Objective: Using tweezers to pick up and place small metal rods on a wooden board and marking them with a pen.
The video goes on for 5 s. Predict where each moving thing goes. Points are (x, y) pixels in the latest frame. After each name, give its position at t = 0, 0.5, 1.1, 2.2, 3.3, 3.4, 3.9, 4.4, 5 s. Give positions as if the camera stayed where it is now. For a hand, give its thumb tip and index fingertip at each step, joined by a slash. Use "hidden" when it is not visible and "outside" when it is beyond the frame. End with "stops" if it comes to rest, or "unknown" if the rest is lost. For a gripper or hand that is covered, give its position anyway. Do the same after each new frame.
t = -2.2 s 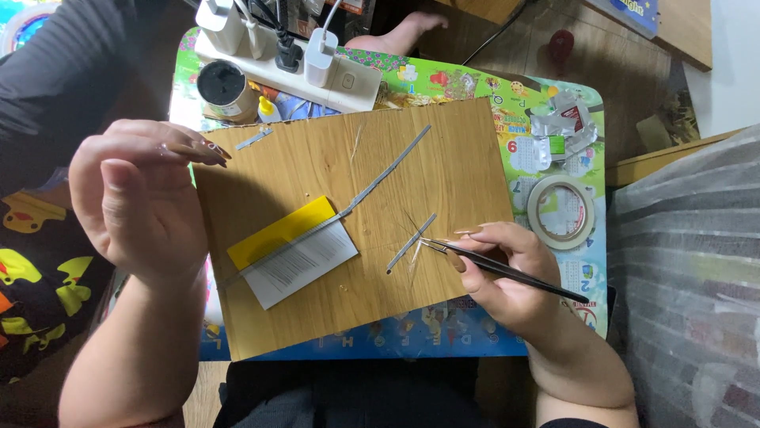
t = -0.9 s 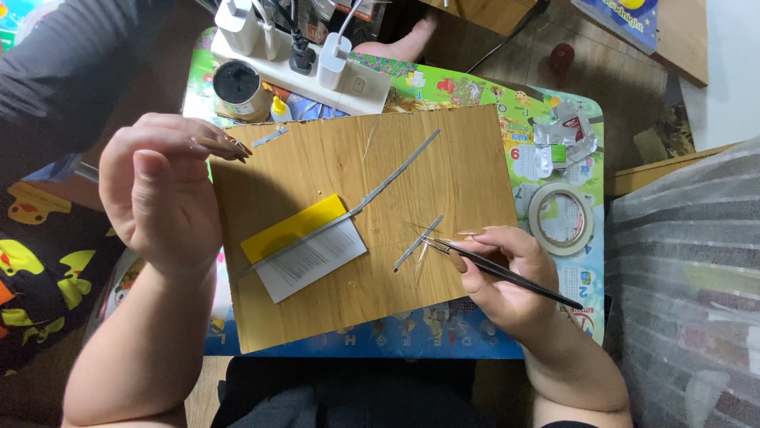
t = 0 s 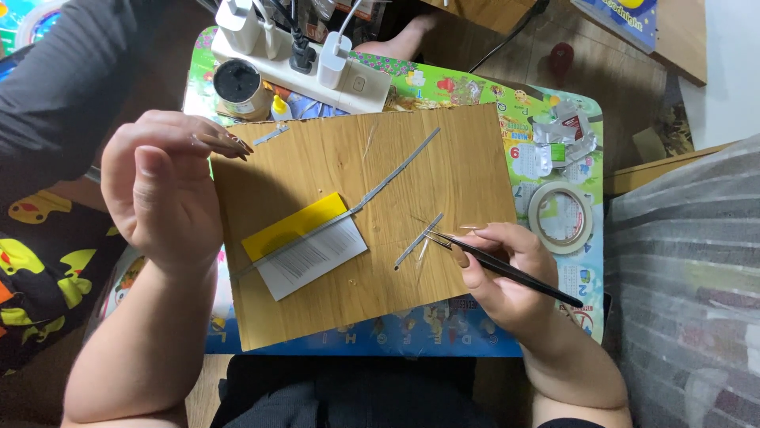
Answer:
black tweezers: (502, 269) (497, 267) (500, 271) (500, 264) (496, 264) (497, 264) (507, 252) (511, 248) (524, 251)
left hand: (145, 154)/(195, 149) (148, 155)/(195, 149) (150, 156)/(197, 150) (150, 157)/(194, 148) (148, 157)/(196, 150) (147, 158)/(197, 149) (147, 154)/(199, 151) (290, 251)/(287, 218) (434, 352)/(401, 278)
right hand: (460, 260)/(483, 230) (454, 253)/(472, 226) (455, 259)/(477, 238) (461, 253)/(480, 228) (455, 252)/(477, 228) (456, 252)/(478, 229) (465, 244)/(482, 221) (470, 241)/(484, 219) (479, 243)/(496, 222)

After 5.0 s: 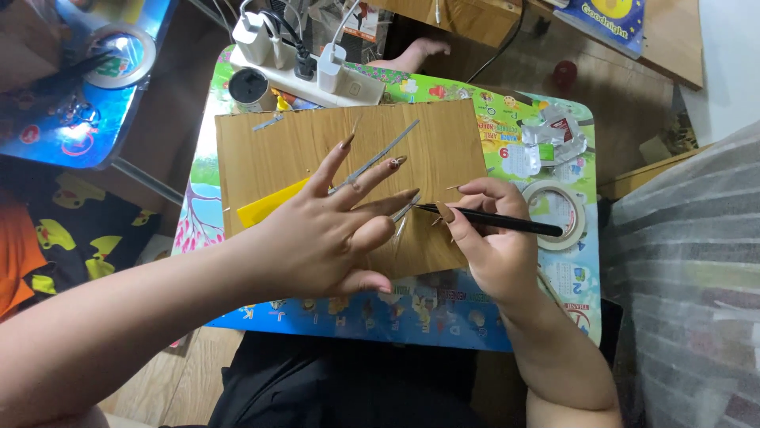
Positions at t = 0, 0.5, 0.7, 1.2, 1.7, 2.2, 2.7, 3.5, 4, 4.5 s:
black tweezers: (489, 219) (495, 224) (485, 229) (477, 235) (478, 238) (460, 252) (457, 253) (423, 273) (413, 277) (427, 278)
left hand: (393, 296)/(372, 237) (383, 278)/(360, 214) (302, 199)/(305, 164) (149, 84)/(192, 89) (161, 87)/(202, 93) (161, 86)/(203, 93) (161, 87)/(206, 95) (158, 89)/(212, 97) (157, 92)/(217, 103) (160, 91)/(217, 103)
right hand: (448, 212)/(463, 193) (448, 220)/(465, 200) (443, 227)/(454, 204) (435, 233)/(449, 208) (439, 240)/(452, 213) (421, 243)/(434, 222) (423, 242)/(433, 228) (388, 269)/(394, 253) (379, 276)/(385, 257) (391, 275)/(396, 259)

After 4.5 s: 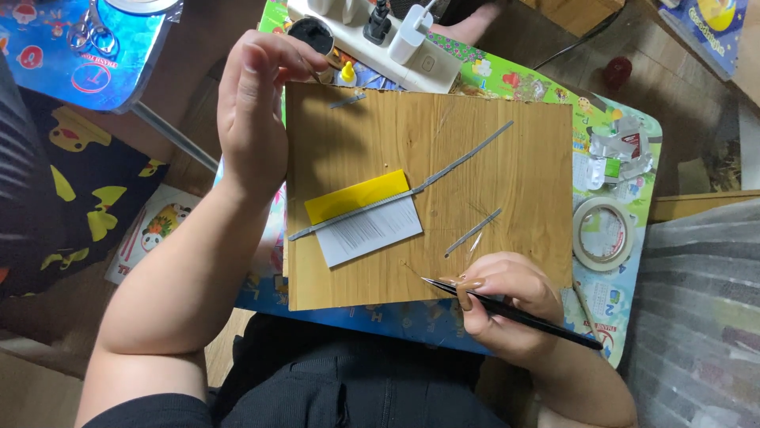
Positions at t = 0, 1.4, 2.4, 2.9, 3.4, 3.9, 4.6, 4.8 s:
black tweezers: (512, 313) (587, 262) (575, 249) (574, 245) (582, 244) (583, 247) (592, 251) (595, 252)
left hand: (253, 58)/(303, 75) (254, 52)/(303, 72) (256, 55)/(300, 69) (235, 51)/(291, 68) (233, 53)/(292, 67) (234, 53)/(294, 65) (255, 58)/(300, 71) (256, 59)/(302, 71)
right hand: (463, 298)/(479, 286) (537, 242)/(566, 216) (529, 233)/(550, 204) (530, 225)/(552, 197) (539, 221)/(564, 194) (537, 223)/(564, 196) (541, 227)/(567, 203) (541, 229)/(567, 202)

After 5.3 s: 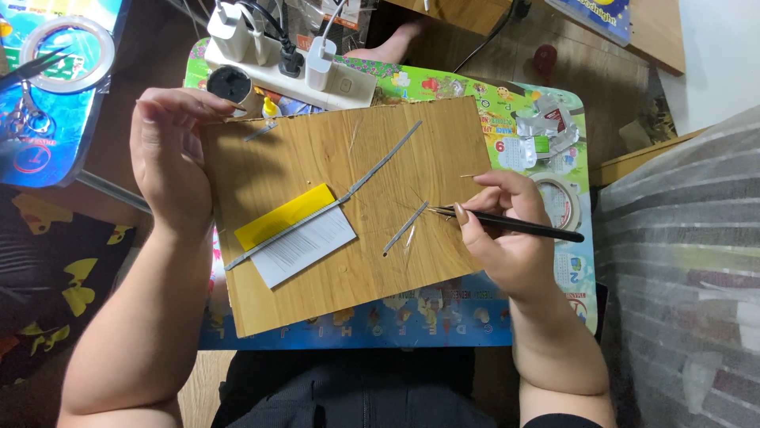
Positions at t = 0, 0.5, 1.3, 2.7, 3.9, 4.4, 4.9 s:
black tweezers: (506, 222) (509, 221) (455, 281) (481, 206) hidden hidden hidden
left hand: (145, 110)/(204, 114) (145, 109)/(203, 114) (144, 109)/(205, 117) (145, 110)/(209, 117) (136, 112)/(206, 120) (127, 107)/(200, 116) (123, 108)/(193, 114)
right hand: (461, 214)/(477, 183) (462, 211)/(479, 184) (412, 284)/(421, 259) (438, 205)/(454, 183) (559, 328)/(595, 351) unknown

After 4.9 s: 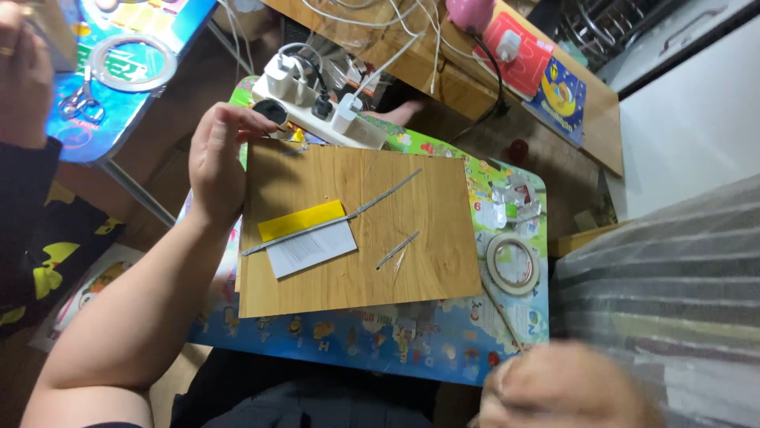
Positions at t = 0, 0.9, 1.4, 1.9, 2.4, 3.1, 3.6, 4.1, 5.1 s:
left hand: (220, 111)/(260, 128) (228, 110)/(269, 130) (229, 108)/(267, 127) (82, 185)/(171, 64) (198, 148)/(64, 107) (199, 105)/(104, 42) (246, 121)/(189, 68) (254, 119)/(218, 71) (259, 124)/(222, 69)
right hand: (530, 380)/(512, 403) (442, 246)/(450, 231) (441, 249)/(447, 233) (447, 243)/(453, 233) (453, 244)/(459, 230) (455, 243)/(460, 232) (456, 242)/(461, 231) (451, 243)/(461, 230) (443, 245)/(454, 229)

